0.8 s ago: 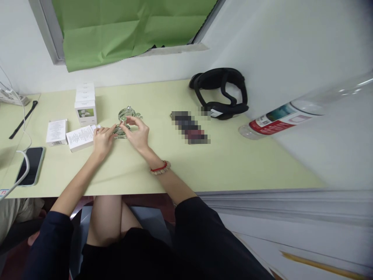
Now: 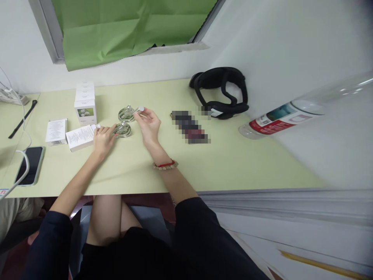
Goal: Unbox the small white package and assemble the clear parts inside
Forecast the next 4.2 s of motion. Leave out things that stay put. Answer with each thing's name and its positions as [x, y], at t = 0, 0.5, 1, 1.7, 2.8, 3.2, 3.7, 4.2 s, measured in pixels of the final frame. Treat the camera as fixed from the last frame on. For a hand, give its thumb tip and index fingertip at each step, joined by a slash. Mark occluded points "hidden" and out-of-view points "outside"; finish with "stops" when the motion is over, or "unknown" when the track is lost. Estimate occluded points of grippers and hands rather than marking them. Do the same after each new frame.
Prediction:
coiled green cable: [122, 130] [122, 129] [122, 129] [122, 129] [122, 129] [123, 129] [125, 126] [126, 120]
small white and green connector piece: [140, 110] [145, 116] [144, 117] [140, 119] stops
left hand: [116, 133]/[115, 126] [116, 134]/[115, 126] [116, 134]/[115, 125] [117, 133]/[115, 126] [116, 134]/[114, 127] [119, 136]/[117, 133] [124, 141]/[125, 132] [124, 142]/[125, 125]
right hand: [134, 114]/[139, 110] [142, 119]/[146, 116] [141, 120]/[145, 116] [136, 121]/[139, 118] [142, 122]/[141, 118] stops

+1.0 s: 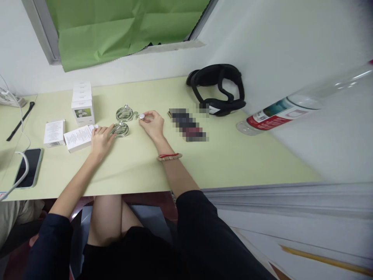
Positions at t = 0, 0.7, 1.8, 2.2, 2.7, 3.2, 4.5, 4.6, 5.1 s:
coiled green cable: [120, 129] [120, 129] [120, 129] [121, 129] [123, 126] [124, 120] [124, 116] stops
left hand: [115, 134]/[113, 125] [115, 133]/[113, 126] [114, 134]/[112, 127] [117, 136]/[115, 133] [122, 141]/[123, 132] [123, 142]/[124, 125] [125, 140]/[125, 124] [125, 139]/[124, 124] [124, 139]/[120, 122]
right hand: [139, 120]/[143, 116] [134, 121]/[137, 117] [140, 122]/[139, 118] [140, 120]/[139, 120] [141, 121]/[140, 119] [140, 119]/[138, 118] [126, 122]/[128, 110] [126, 122]/[127, 110] [129, 121]/[129, 112]

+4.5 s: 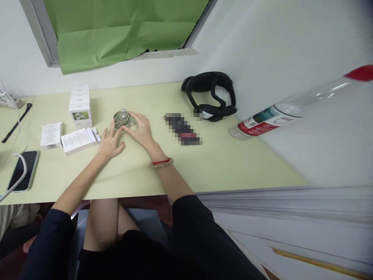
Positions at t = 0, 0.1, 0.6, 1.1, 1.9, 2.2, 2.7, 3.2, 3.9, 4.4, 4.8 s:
left hand: [122, 143]/[122, 127] [123, 143]/[121, 128] [122, 142]/[117, 125] [122, 138]/[115, 120] [122, 135]/[123, 123] [122, 135]/[122, 125] [120, 135]/[120, 124] [120, 135]/[120, 125] [123, 144]/[125, 141] [101, 144]/[91, 128] [101, 142]/[88, 129]
right hand: [123, 126]/[126, 113] [123, 126]/[125, 114] [126, 124]/[126, 116] [126, 123]/[127, 115] [127, 127]/[135, 113] [128, 124]/[129, 115] [129, 126]/[134, 114] [130, 128]/[137, 117] [131, 128]/[136, 125] [131, 129]/[134, 124] [133, 128]/[137, 119]

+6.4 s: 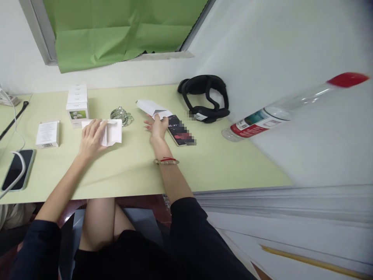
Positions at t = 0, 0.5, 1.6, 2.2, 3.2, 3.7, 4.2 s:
small white product box: [99, 132] [100, 121] [100, 118] [109, 122] [152, 101] [136, 111] [138, 109]
left hand: [112, 142]/[105, 122] [103, 134]/[102, 120] [102, 132]/[83, 115] [101, 137]/[99, 122] [107, 139]/[108, 127] stops
right hand: [155, 116]/[158, 114] [148, 119]/[152, 115] [147, 117]/[150, 118] [147, 117]/[153, 113] [162, 107]/[156, 105] [148, 114]/[147, 115] [144, 118]/[146, 114]

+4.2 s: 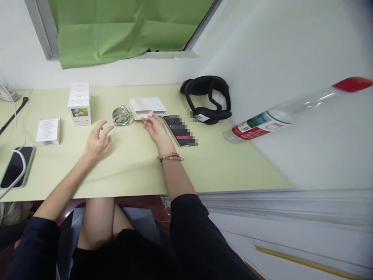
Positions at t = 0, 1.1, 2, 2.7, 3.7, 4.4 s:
small white product box: [80, 111] [80, 111] [79, 113] [95, 128] [104, 130] [100, 129]
left hand: [108, 138]/[112, 127] [107, 137]/[111, 129] [92, 124]/[67, 111] [94, 131]/[90, 125] [104, 136]/[102, 121] [104, 134]/[108, 132]

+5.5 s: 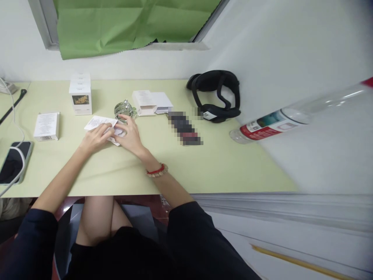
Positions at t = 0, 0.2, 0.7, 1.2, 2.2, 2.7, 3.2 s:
small white product box: [102, 128] [102, 128] [105, 127] [102, 132] [104, 136] [102, 134] [99, 134]
left hand: [109, 135]/[113, 131] [109, 136]/[117, 125] [110, 135]/[112, 121] [110, 141]/[119, 130] [113, 142]/[120, 131] [110, 141]/[118, 130] [110, 140]/[116, 128]
right hand: [110, 134]/[111, 126] [111, 131]/[111, 127] [115, 126]/[115, 124] [113, 138]/[114, 134] [119, 142]/[122, 138] [121, 140]/[125, 136] [121, 139]/[125, 135]

